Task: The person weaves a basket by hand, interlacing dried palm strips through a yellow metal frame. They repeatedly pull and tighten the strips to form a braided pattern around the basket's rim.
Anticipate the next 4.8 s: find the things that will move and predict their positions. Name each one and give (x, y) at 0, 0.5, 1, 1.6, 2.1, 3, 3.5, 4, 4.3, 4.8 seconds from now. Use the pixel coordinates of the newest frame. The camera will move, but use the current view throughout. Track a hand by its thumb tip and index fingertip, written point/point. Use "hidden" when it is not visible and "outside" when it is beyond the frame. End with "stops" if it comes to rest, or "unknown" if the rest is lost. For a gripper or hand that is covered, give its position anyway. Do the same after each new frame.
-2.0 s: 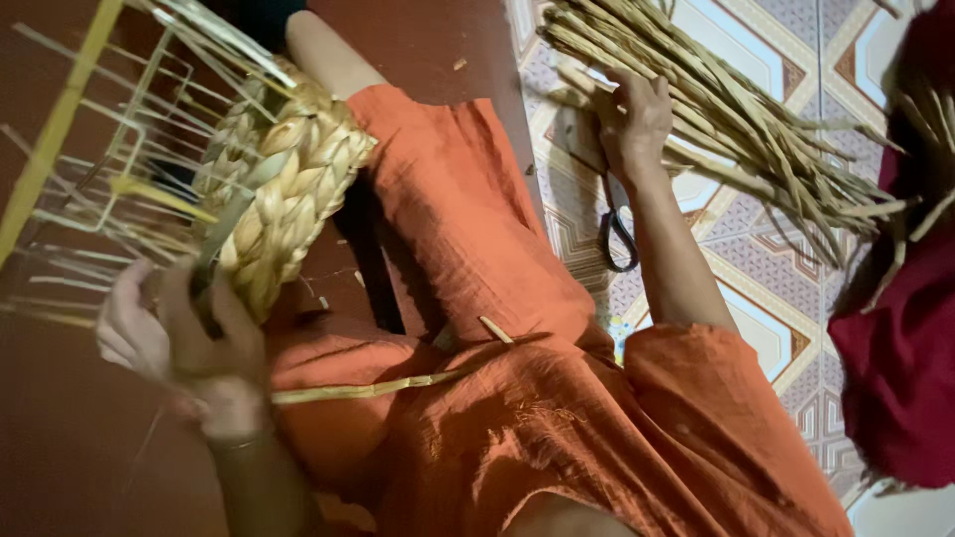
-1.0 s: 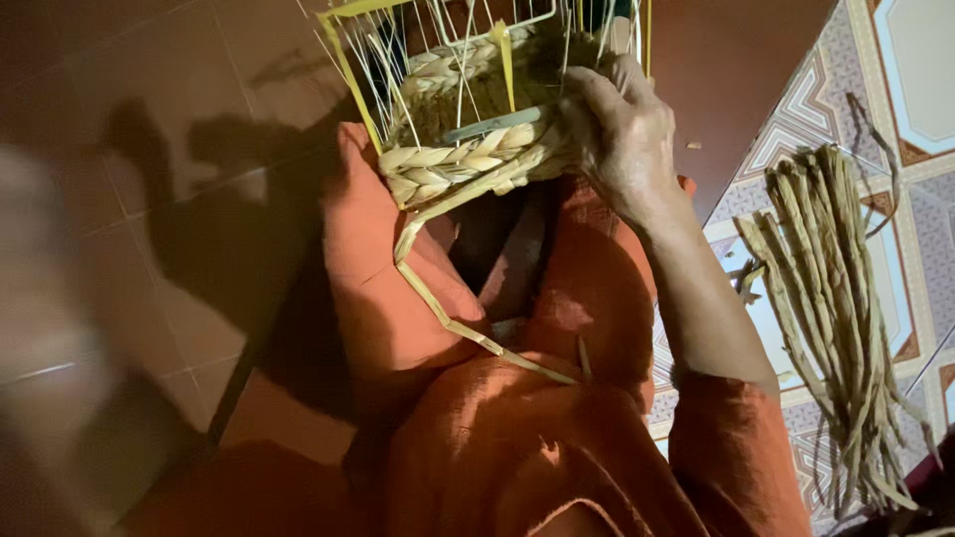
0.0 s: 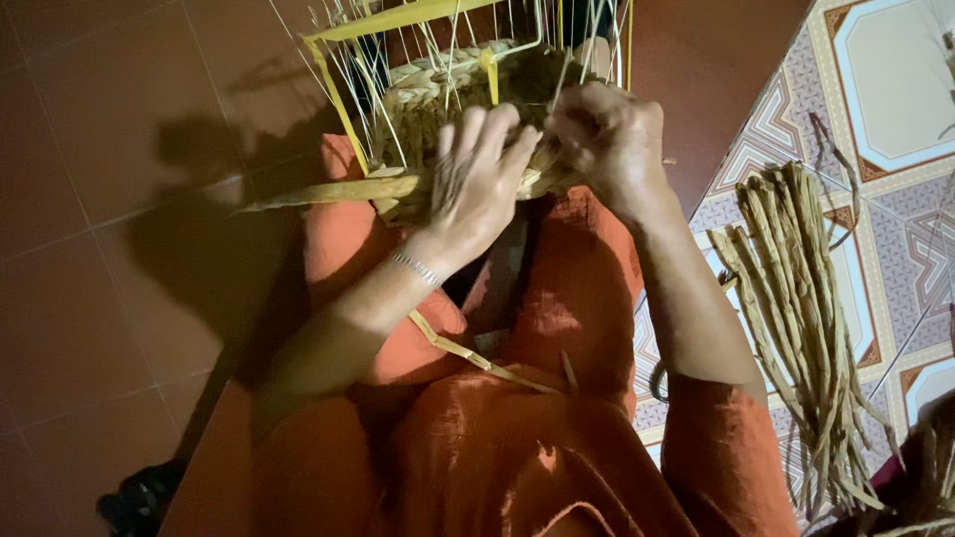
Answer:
dried palm strip with tapered tip: (358, 188) (422, 156) (352, 186) (330, 194) (329, 195) (327, 191) (440, 177) (406, 212) (435, 199) (381, 202)
long kinked dried palm strip: (439, 340) (395, 329) (289, 100) (443, 68) (688, 56) (676, 67) (684, 125) (490, 132) (467, 143) (435, 147)
left hand: (517, 164)/(519, 145) (367, 164)/(372, 147) (485, 138)/(498, 108) (479, 129)/(471, 79) (466, 133)/(473, 82) (415, 169)/(422, 169) (427, 167)/(426, 175) (352, 228)/(357, 222) (403, 208)/(404, 196) (333, 201)/(341, 208)
right hand: (566, 102)/(564, 105) (530, 139)/(523, 126) (533, 101)/(525, 88) (530, 96)/(559, 53) (616, 76)/(600, 81) (734, 79)/(717, 61) (667, 122)/(668, 113) (517, 148)/(516, 154) (551, 127)/(558, 146) (520, 108)/(526, 84)

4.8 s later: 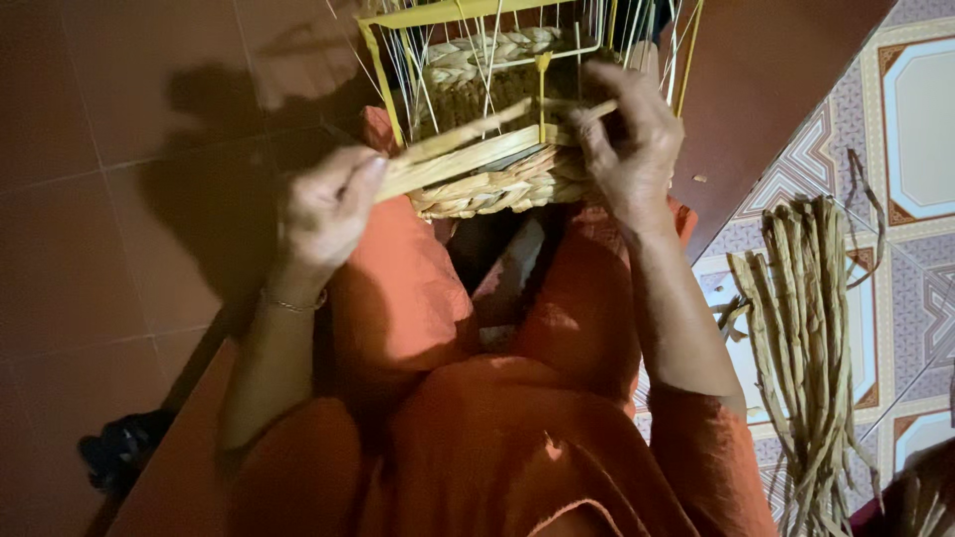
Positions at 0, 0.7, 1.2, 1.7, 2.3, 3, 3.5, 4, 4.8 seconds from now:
woven basket on yellow frame: (530, 112) (546, 106) (532, 107) (541, 105) (542, 95) stops
dried palm strip with tapered tip: (418, 176) (454, 170) (443, 168) (411, 179) (388, 88) (420, 268) (485, 219) (300, 91) (292, 105)
long kinked dried palm strip: (477, 128) (339, 230) (343, 169) (448, 148) (342, 244) (473, 152) (414, 159) (376, 166) (463, 216)
left hand: (371, 169)/(377, 177) (284, 185)/(321, 194) (333, 188)/(327, 177) (429, 179)/(398, 171) (520, 120)/(516, 104) (460, 171)/(446, 136) (463, 233)/(447, 212) (485, 142)/(490, 113) (452, 171)/(471, 160)
right hand: (573, 99)/(586, 75) (543, 149)/(539, 138) (519, 176)/(517, 142) (546, 175)/(543, 145) (548, 142)/(554, 134) (529, 153)/(534, 149) (530, 135)/(521, 108) (534, 140)/(534, 133) (518, 147)/(523, 145)

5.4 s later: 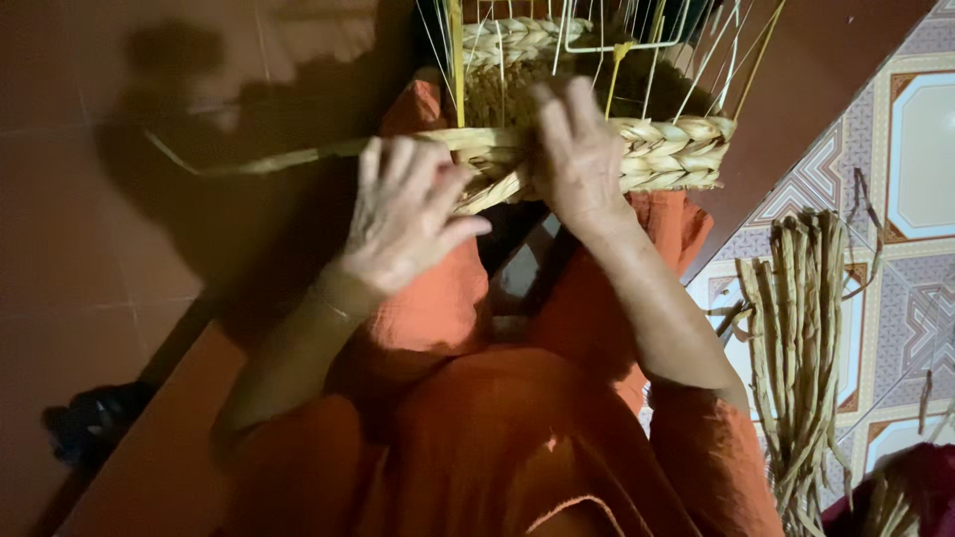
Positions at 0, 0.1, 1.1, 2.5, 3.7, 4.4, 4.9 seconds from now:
woven basket on yellow frame: (589, 95) (589, 95) (592, 99) (603, 102) (594, 94) (609, 100) (600, 103)
dried palm strip with tapered tip: (343, 149) (358, 145) (396, 143) (406, 48) (440, 85) (284, 145) (412, 82)
long kinked dried palm strip: (489, 195) (485, 196) (389, 111) (280, 216) (404, 180) (395, 204) (411, 130)
left hand: (469, 215)/(449, 182) (461, 210)/(448, 186) (494, 186)/(492, 172) (436, 179)/(436, 161) (398, 115)/(398, 155) (369, 164)/(379, 167) (378, 51)/(362, 36)
right hand: (552, 123)/(537, 85) (545, 131)/(530, 95) (520, 127)/(519, 129) (508, 126)/(516, 116) (471, 96)/(484, 97) (481, 91)/(492, 94) (485, 116)/(490, 103)

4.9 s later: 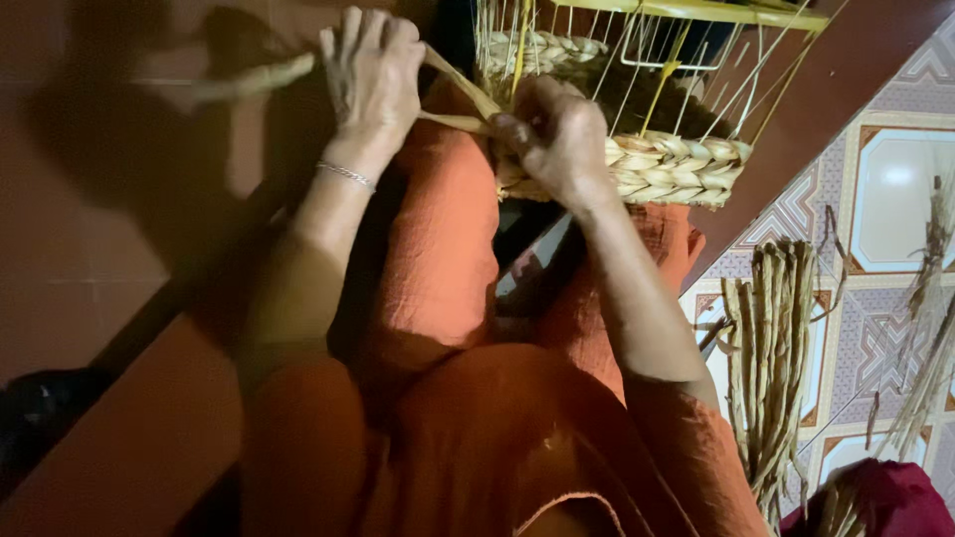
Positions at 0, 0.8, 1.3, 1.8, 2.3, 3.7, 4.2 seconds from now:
woven basket on yellow frame: (627, 112) (646, 126) (656, 163) (676, 163) (669, 159) (663, 154) (634, 145)
dried palm strip with tapered tip: (448, 72) (801, 112) (807, 194) (775, 162) (813, 175) (692, 259) (702, 54)
long kinked dried palm strip: (440, 119) (661, 104) (669, 156) (667, 156) (601, 179) (697, 231) (604, 184)
left hand: (420, 36)/(408, 19) (459, 106)/(430, 54) (514, 137)/(484, 41) (551, 147)/(558, 97) (735, 247)/(746, 229) (673, 243)/(688, 218) (712, 216)/(707, 195)
right hand: (513, 114)/(519, 102) (852, 188)/(843, 168) (832, 247)/(843, 224) (818, 239)/(834, 231) (802, 268)/(816, 259) (747, 241)/(785, 219) (760, 255)/(771, 244)

